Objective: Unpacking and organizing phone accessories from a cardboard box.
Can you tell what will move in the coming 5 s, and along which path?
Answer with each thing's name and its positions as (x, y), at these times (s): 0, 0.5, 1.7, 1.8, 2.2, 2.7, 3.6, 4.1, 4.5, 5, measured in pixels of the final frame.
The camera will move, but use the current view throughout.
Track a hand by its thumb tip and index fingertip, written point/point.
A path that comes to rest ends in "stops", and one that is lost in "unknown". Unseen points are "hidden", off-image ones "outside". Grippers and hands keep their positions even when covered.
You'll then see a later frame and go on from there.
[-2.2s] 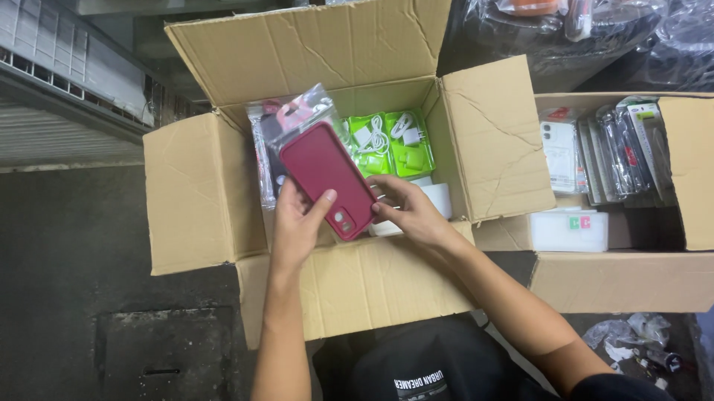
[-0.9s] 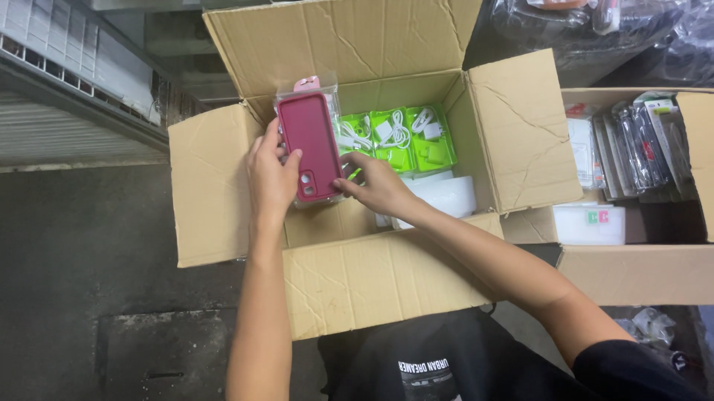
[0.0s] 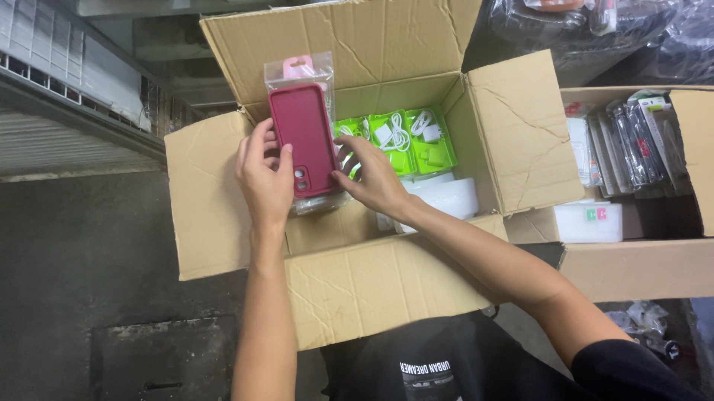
maroon phone case in plastic bag: (303, 140) (311, 152) stops
clear phone case: (578, 150) (578, 150) (578, 150) (578, 150) (578, 150) (578, 150) (578, 150) (594, 142) (656, 129) (528, 139)
clear printed plastic sleeve: (578, 146) (578, 146) (578, 146) (578, 146) (578, 146) (578, 146) (578, 146) (597, 138) (656, 121) (530, 136)
white foam insert: (578, 153) (578, 153) (578, 153) (578, 153) (578, 153) (578, 153) (578, 153) (595, 142) (658, 130) (530, 139)
left hand: (289, 145)/(273, 118) (295, 153)/(284, 132) (303, 147)/(280, 126) (303, 146)/(282, 122) (362, 139)/(366, 127) (484, 176)/(489, 166) (533, 187)/(533, 160) (535, 188)/(535, 161) (536, 191)/(537, 164) (531, 187)/(497, 156)
right hand: (335, 175)/(335, 140) (336, 174)/(343, 134) (332, 162)/(344, 125) (336, 161)/(347, 124) (395, 128)/(388, 120) (543, 127)/(540, 115) (559, 172)/(561, 142) (576, 170)/(577, 156) (658, 149)/(673, 124) (574, 171)/(565, 154)

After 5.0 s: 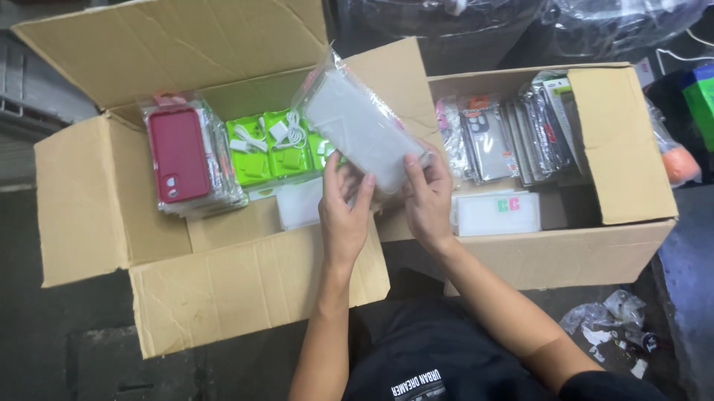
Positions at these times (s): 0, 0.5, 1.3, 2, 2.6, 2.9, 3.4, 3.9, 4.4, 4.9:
clear phone case: (364, 130) (351, 153) (367, 155) (385, 156) (378, 158) (370, 160) (370, 157) (373, 163) (361, 161) (349, 162)
clear printed plastic sleeve: (361, 127) (353, 145) (374, 149) (393, 152) (384, 156) (375, 159) (376, 155) (381, 162) (365, 161) (350, 162)
white foam insert: (364, 130) (352, 153) (367, 155) (385, 156) (378, 158) (370, 161) (370, 157) (374, 163) (362, 161) (350, 161)
left hand: (371, 178)/(339, 150) (328, 188)/(315, 157) (333, 194)/(323, 191) (355, 198)/(337, 181) (330, 189)/(327, 188) (308, 192)/(311, 192) (312, 189)/(305, 184) (321, 184)/(313, 177) (294, 181)/(295, 178) (287, 182)/(289, 178)
right hand: (412, 159)/(409, 143) (353, 191)/(350, 170) (355, 183)/(366, 204) (371, 177)/(367, 188) (362, 183)/(361, 184) (359, 183)/(351, 182) (361, 182)/(355, 181) (362, 186)/(357, 187) (376, 174)/(358, 197) (363, 217)/(361, 195)

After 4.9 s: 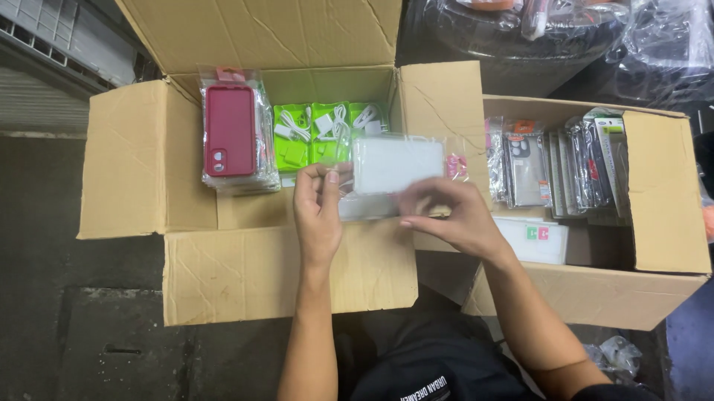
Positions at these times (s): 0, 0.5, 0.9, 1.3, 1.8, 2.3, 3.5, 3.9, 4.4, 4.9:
clear phone case: (398, 165) (416, 174) (418, 157) (417, 138) (408, 136) (393, 140) (371, 142) (371, 144) (358, 144) (320, 136)
clear printed plastic sleeve: (399, 166) (414, 175) (417, 158) (416, 140) (408, 138) (396, 142) (373, 144) (375, 147) (363, 147) (338, 139)
white foam insert: (398, 165) (413, 174) (415, 157) (413, 138) (404, 136) (390, 140) (367, 141) (368, 144) (356, 143) (320, 136)
left hand: (332, 175)/(335, 171) (345, 180)/(341, 180) (336, 163)/(323, 150) (364, 164)/(357, 151) (357, 160)/(351, 156) (338, 163)/(336, 150) (315, 158)/(308, 144) (322, 163)/(318, 154) (308, 155)/(303, 148) (265, 146)/(266, 140)
right hand: (405, 223)/(405, 200) (397, 208)/(396, 138) (397, 192)/(394, 123) (391, 175)/(394, 102) (386, 171)/(381, 101) (373, 176)/(358, 108) (355, 180)/(340, 111) (359, 180)/(343, 111) (364, 181)/(357, 110) (385, 153)/(400, 106)

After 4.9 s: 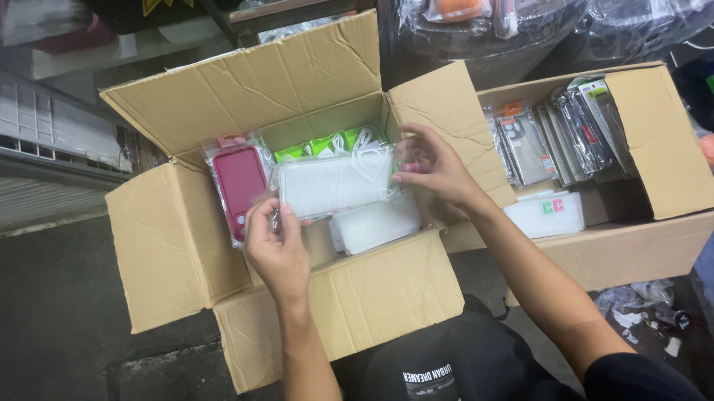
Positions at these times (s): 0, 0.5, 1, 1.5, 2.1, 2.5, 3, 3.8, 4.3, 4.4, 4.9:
clear phone case: (336, 183) (330, 184) (336, 186) (308, 177) (355, 202) (372, 216) (374, 224) stops
clear printed plastic sleeve: (351, 179) (350, 181) (362, 183) (403, 162) (426, 111) (392, 128) (374, 147) (371, 209) (376, 226) (377, 229) (368, 247)
white foam insert: (336, 183) (330, 184) (336, 186) (308, 177) (355, 202) (372, 216) (374, 224) stops
left hand: (287, 206)/(286, 199) (277, 208)/(275, 201) (284, 205)/(282, 197) (255, 205)/(258, 199) (325, 228)/(304, 195) (340, 238)/(328, 201) (344, 231)/(336, 209) (332, 183)/(334, 175) (337, 183)/(339, 168) (338, 185)/(339, 167) (319, 191)/(332, 179)
right hand: (398, 179)/(400, 131) (405, 176)/(403, 155) (415, 166)/(406, 155) (456, 143)/(452, 130) (477, 122)/(478, 111) (448, 141)/(445, 132) (423, 163)/(420, 154) (387, 178)/(377, 154) (377, 175)/(370, 153) (381, 174)/(370, 155) (381, 184)/(367, 173)

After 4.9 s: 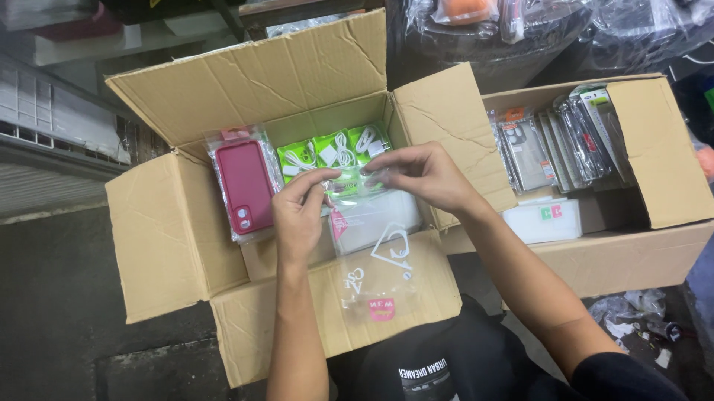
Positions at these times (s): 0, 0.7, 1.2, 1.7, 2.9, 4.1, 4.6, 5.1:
clear phone case: (376, 221) (376, 221) (376, 221) (376, 221) (376, 221) (333, 179) (365, 171) (373, 180)
clear printed plastic sleeve: (369, 242) (364, 232) (364, 235) (369, 233) (386, 210) (423, 165) (389, 164) (390, 170)
white foam insert: (376, 221) (376, 221) (376, 221) (376, 221) (376, 221) (333, 179) (365, 171) (373, 180)
left hand: (322, 184)/(335, 173) (356, 183)/(332, 155) (355, 187)/(333, 162) (348, 186)/(331, 169) (323, 177)/(324, 164) (300, 209)/(299, 194) (334, 210)/(329, 189) (338, 215)/(332, 191)
right hand: (384, 179)/(370, 168) (380, 179)/(367, 170) (363, 192)/(358, 170) (353, 197)/(353, 161) (378, 167)/(377, 153) (434, 124)/(440, 118) (418, 140)/(400, 125) (425, 143)/(403, 135)

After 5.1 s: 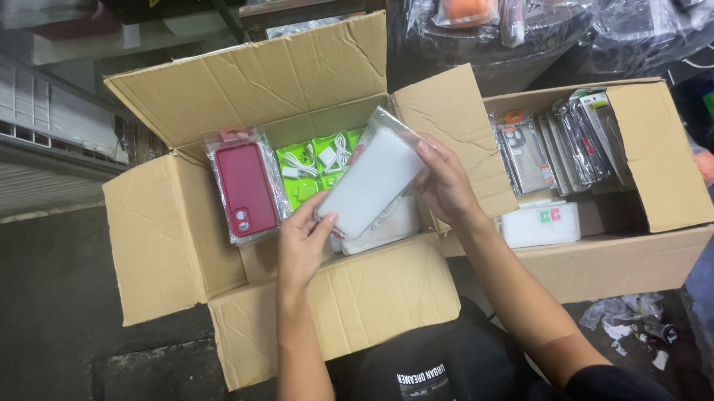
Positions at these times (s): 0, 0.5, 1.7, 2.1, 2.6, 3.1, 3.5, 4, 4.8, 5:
clear phone case: (370, 183) (380, 171) (376, 183) (379, 179) (377, 179) (389, 166) (373, 177) (360, 197) (416, 122) (412, 127)
clear printed plastic sleeve: (388, 173) (396, 162) (384, 158) (386, 149) (385, 150) (389, 172) (386, 194) (385, 222) (430, 163) (425, 172)
white foam insert: (370, 183) (380, 171) (376, 183) (379, 179) (377, 179) (385, 171) (354, 200) (336, 220) (358, 222) (375, 223)
left hand: (335, 217)/(329, 192) (338, 204)/(312, 188) (332, 214)/(314, 195) (342, 210)/(324, 190) (350, 198)/(328, 195) (347, 206)/(333, 208) (323, 212)/(299, 194) (293, 224)/(303, 202) (332, 230)/(327, 211) (349, 228)/(345, 209)
right hand: (423, 145)/(401, 137) (420, 150)/(415, 127) (422, 180)/(422, 156) (423, 175)/(425, 152) (415, 181)/(418, 160) (420, 161)/(420, 134) (401, 182)/(406, 152) (396, 212)/(390, 178) (467, 115)/(458, 102) (467, 120)/(457, 110)

